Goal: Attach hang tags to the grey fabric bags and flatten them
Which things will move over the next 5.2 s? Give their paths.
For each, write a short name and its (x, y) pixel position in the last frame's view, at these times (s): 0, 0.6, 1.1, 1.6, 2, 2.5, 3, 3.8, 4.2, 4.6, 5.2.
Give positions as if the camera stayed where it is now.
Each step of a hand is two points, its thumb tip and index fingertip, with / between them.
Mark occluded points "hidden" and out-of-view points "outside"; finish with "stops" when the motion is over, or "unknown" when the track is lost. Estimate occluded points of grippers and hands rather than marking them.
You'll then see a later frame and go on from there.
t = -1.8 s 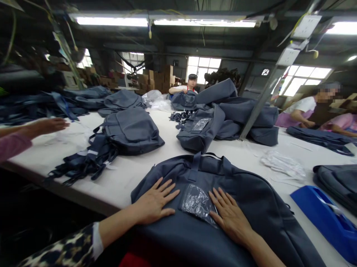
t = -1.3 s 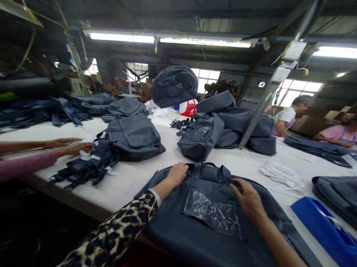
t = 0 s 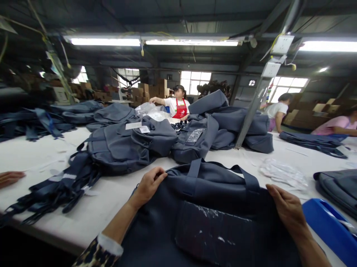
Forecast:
grey fabric bag: (209, 226) (208, 220) (200, 217) (202, 219) (201, 219) (201, 223) (199, 223) (200, 259) outside stops
left hand: (166, 173)/(164, 178) (174, 181)/(179, 177) (173, 189)/(177, 189) (165, 177)/(163, 175) (162, 173)/(160, 174) (181, 200)/(188, 191) (177, 211)/(182, 203) (179, 197)/(176, 194) (173, 189)/(175, 190) (176, 185)/(175, 183) outside/(207, 240)
right hand: (265, 187)/(266, 196) (264, 191)/(265, 190) (251, 190)/(257, 199) (250, 197)/(256, 195) (255, 201)/(256, 205) (233, 200)/(228, 194) (225, 211)/(228, 211) (214, 198)/(218, 199) (230, 226)/(229, 219) (213, 261)/(206, 228) (213, 197)/(213, 191)

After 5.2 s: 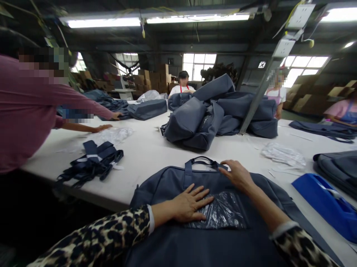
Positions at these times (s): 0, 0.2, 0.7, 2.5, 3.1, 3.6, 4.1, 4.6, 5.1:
grey fabric bag: (215, 219) (212, 221) (214, 222) (219, 206) (211, 226) (205, 227) (204, 225) (210, 225) (228, 225)
left hand: (207, 221)/(214, 198) (207, 221)/(214, 199) (206, 178)/(212, 176) unknown
right hand: (219, 169)/(220, 166) (216, 166)/(215, 159) (224, 190)/(219, 191) (227, 248)/(222, 241) outside/(216, 238) outside outside/(243, 260) outside/(236, 251) (249, 240)/(245, 227)

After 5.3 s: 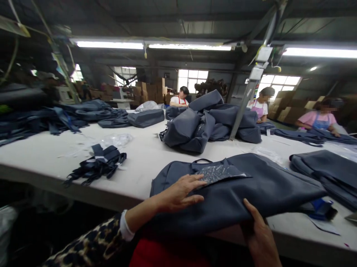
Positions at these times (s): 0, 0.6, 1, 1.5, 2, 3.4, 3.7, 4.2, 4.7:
grey fabric bag: (231, 193) (275, 116) (226, 159) (198, 184) (196, 189) (227, 181) (215, 179) (207, 177) (210, 180)
left hand: (203, 199)/(208, 184) (253, 194)/(248, 174) unknown
right hand: (241, 211)/(244, 201) (258, 137)/(264, 142) (195, 197)/(192, 188) (231, 179)/(232, 167) (234, 200)/(236, 185) (266, 208)/(275, 200) (259, 203)/(265, 199) (269, 216)/(265, 210) (262, 186)/(261, 194)

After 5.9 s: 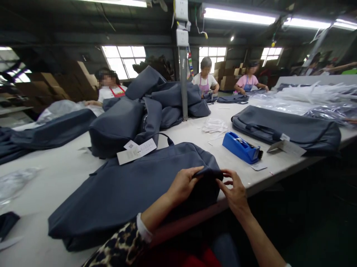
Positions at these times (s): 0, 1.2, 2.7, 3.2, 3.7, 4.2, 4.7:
grey fabric bag: (142, 193) (122, 216) (115, 201) (119, 215) (156, 204) (137, 189) (134, 189)
left hand: (202, 175)/(209, 168) (129, 186)/(127, 173) unknown
right hand: (219, 178)/(222, 172) (174, 248)/(172, 240) (149, 175)/(151, 176) (174, 212)/(171, 196) (203, 228)/(202, 208) (152, 212)/(151, 209) unknown

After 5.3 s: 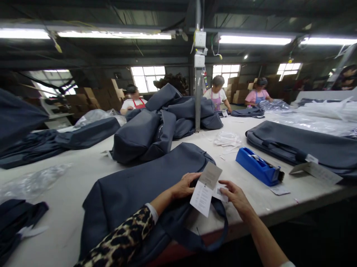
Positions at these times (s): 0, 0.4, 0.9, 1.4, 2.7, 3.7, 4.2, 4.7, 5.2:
paper hang tags: (207, 188) (199, 172) (198, 170) (199, 170) (198, 170) (201, 163) (200, 167) (202, 168) (200, 164)
left hand: (203, 192)/(205, 174) (198, 170)/(198, 169) (192, 174)/(194, 170) (188, 171)/(190, 169) (201, 187)/(200, 183) (182, 173)/(181, 175) (180, 171)/(184, 171) (186, 176)/(187, 175) (183, 171)/(183, 171)
right hand: (220, 187)/(218, 181) (222, 172)/(213, 174) (209, 161)/(211, 163) (222, 166)/(226, 170) (197, 167)/(201, 167) (203, 167)/(207, 166) (200, 173)/(202, 171) (203, 173)/(205, 171) (201, 169)/(204, 170)

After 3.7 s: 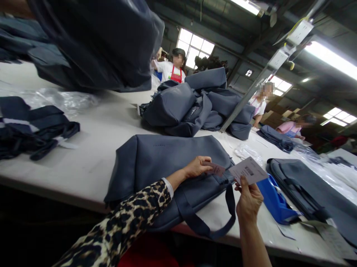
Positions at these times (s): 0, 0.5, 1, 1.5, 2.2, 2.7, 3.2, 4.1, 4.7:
paper hang tags: (240, 171) (235, 173) (234, 175) (235, 171) (232, 169) (237, 173) (219, 173) (209, 174) (213, 180)
left hand: (216, 169)/(211, 169) (211, 165)/(214, 167) (212, 172)/(214, 172) (212, 167)/(212, 166) (214, 167)/(214, 167) (213, 167)/(212, 166) (216, 165)/(215, 166) (210, 167)/(211, 165) (208, 181)/(211, 175)
right hand: (242, 176)/(242, 176) (234, 180)/(233, 178) (235, 181)/(234, 179) (239, 177)/(238, 179) (236, 173)/(235, 174) (239, 179)/(239, 178) (223, 176)/(224, 175) (211, 177)/(208, 171) (222, 200)/(213, 206)

